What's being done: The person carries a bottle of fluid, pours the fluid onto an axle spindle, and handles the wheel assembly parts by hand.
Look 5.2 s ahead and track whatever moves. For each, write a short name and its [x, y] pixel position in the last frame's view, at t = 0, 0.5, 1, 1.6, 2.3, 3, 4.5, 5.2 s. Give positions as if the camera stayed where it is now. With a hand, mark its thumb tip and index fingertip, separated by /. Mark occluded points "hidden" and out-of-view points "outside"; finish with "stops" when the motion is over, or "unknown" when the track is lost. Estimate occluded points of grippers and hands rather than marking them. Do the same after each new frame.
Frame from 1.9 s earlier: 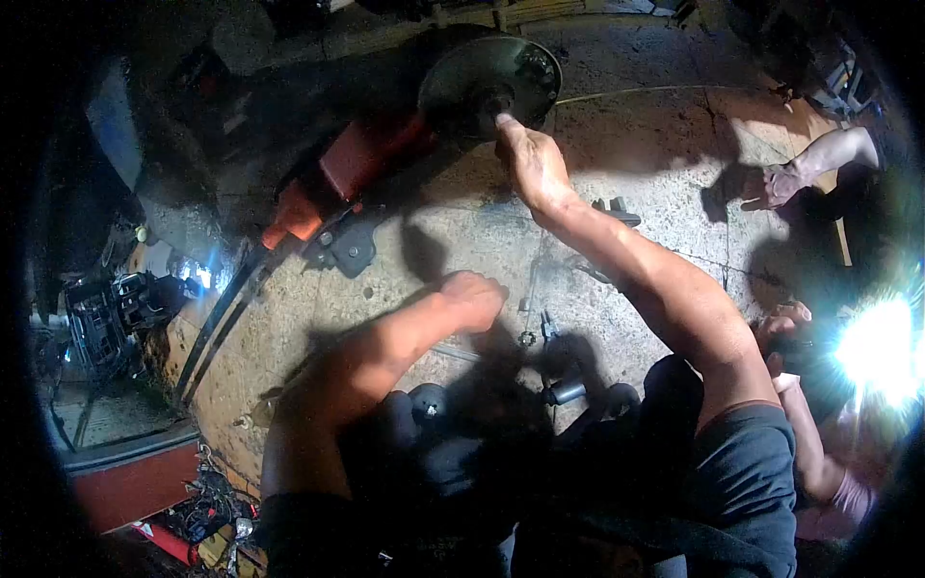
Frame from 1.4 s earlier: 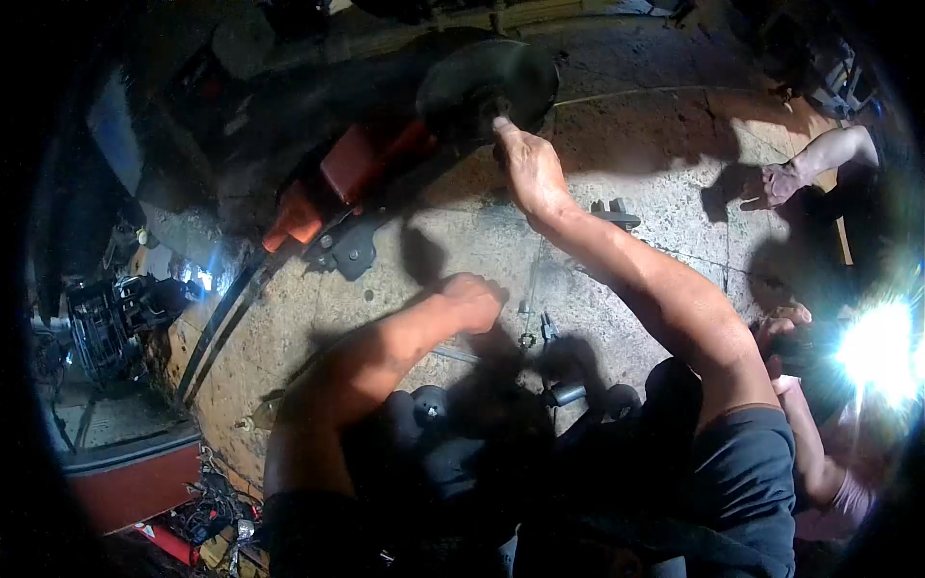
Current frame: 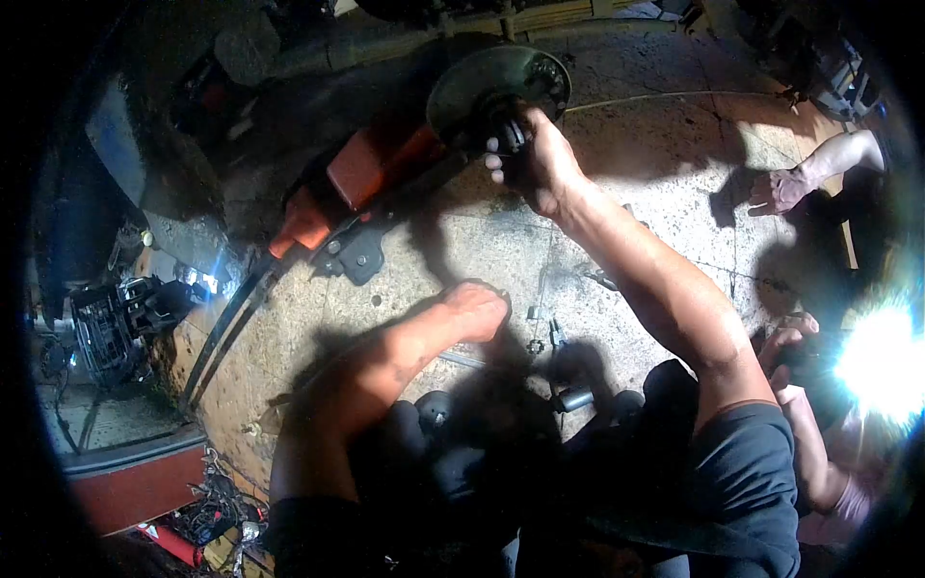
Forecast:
metal bearing ring: [512, 136] [519, 157] [541, 248] [553, 310] stops
right hand: [527, 107]/[493, 125] [537, 136]/[514, 162] [540, 305]/[570, 316] [525, 120]/[508, 145] [507, 126]/[504, 138] [509, 123]/[503, 140] [498, 132]/[505, 144] [505, 129]/[505, 140]

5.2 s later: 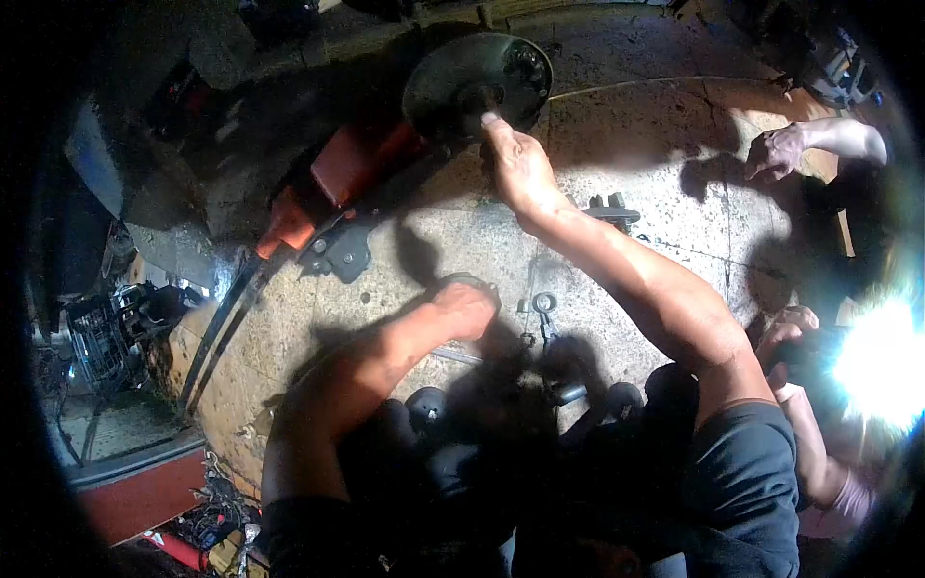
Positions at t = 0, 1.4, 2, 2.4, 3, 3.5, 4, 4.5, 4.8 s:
right hand: [485, 118]/[487, 130] [503, 280]/[522, 272] [539, 235]/[567, 229] [540, 234]/[563, 226] [554, 231]/[568, 226] stops

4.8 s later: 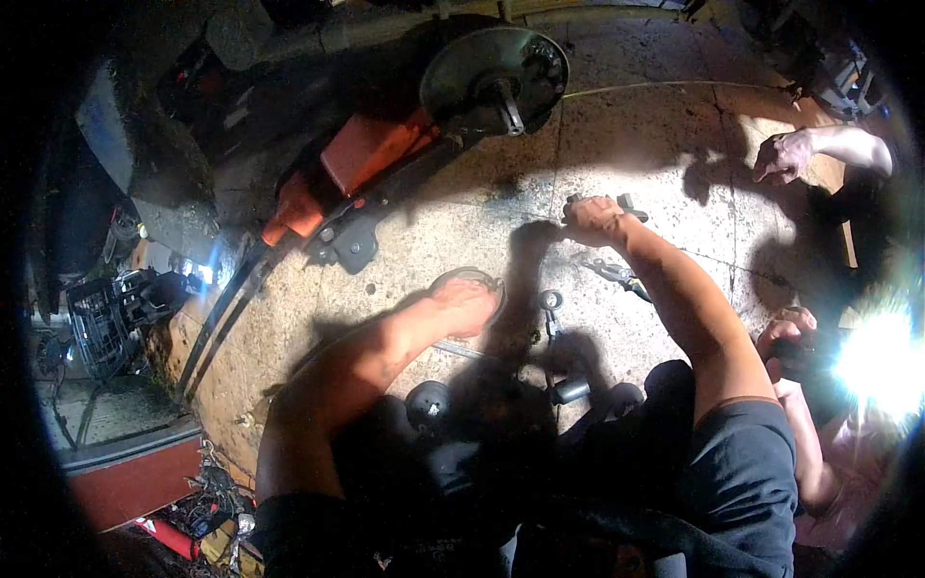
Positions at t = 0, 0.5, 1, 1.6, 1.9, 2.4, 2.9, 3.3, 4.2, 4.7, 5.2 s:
right hand: [559, 230]/[577, 225] [565, 227]/[576, 223] [560, 228]/[578, 224] [547, 184]/[557, 181] [520, 99]/[509, 112] [508, 105]/[499, 127] [507, 102]/[500, 125] [502, 104]/[497, 131] [511, 98]/[497, 131] [511, 98]/[494, 136] [516, 104]/[499, 144]

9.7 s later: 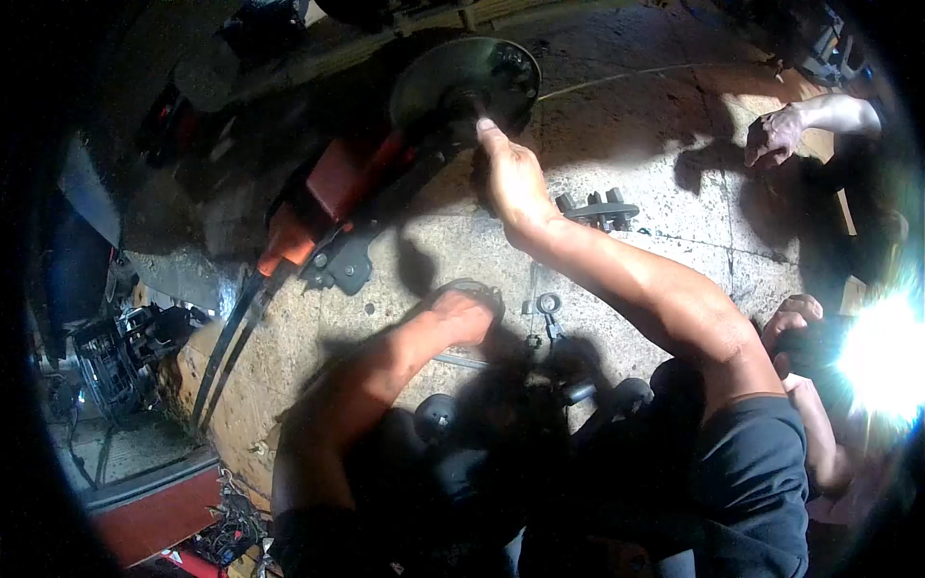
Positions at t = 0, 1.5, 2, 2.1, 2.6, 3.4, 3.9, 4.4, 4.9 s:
right hand: [488, 117]/[474, 143] [555, 227]/[573, 219] [540, 112]/[530, 160] [521, 106]/[517, 153] [499, 109]/[501, 122] [515, 119]/[508, 146] [505, 115]/[500, 135] [506, 116]/[501, 133] [510, 119]/[500, 146]

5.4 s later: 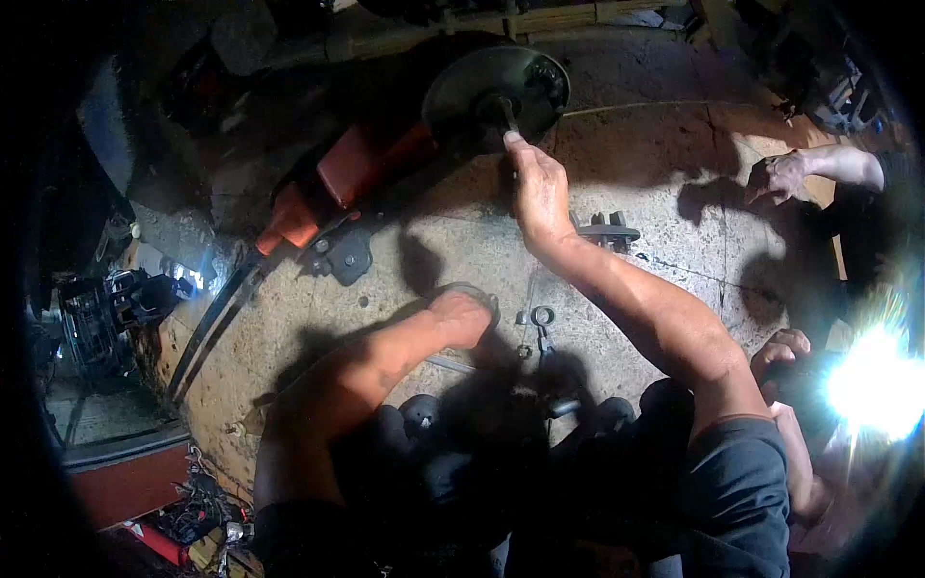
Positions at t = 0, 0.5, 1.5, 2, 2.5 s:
right hand: [515, 133]/[504, 158] [503, 275]/[513, 264] [544, 256]/[559, 253] [547, 256]/[559, 253] [535, 257]/[562, 257]

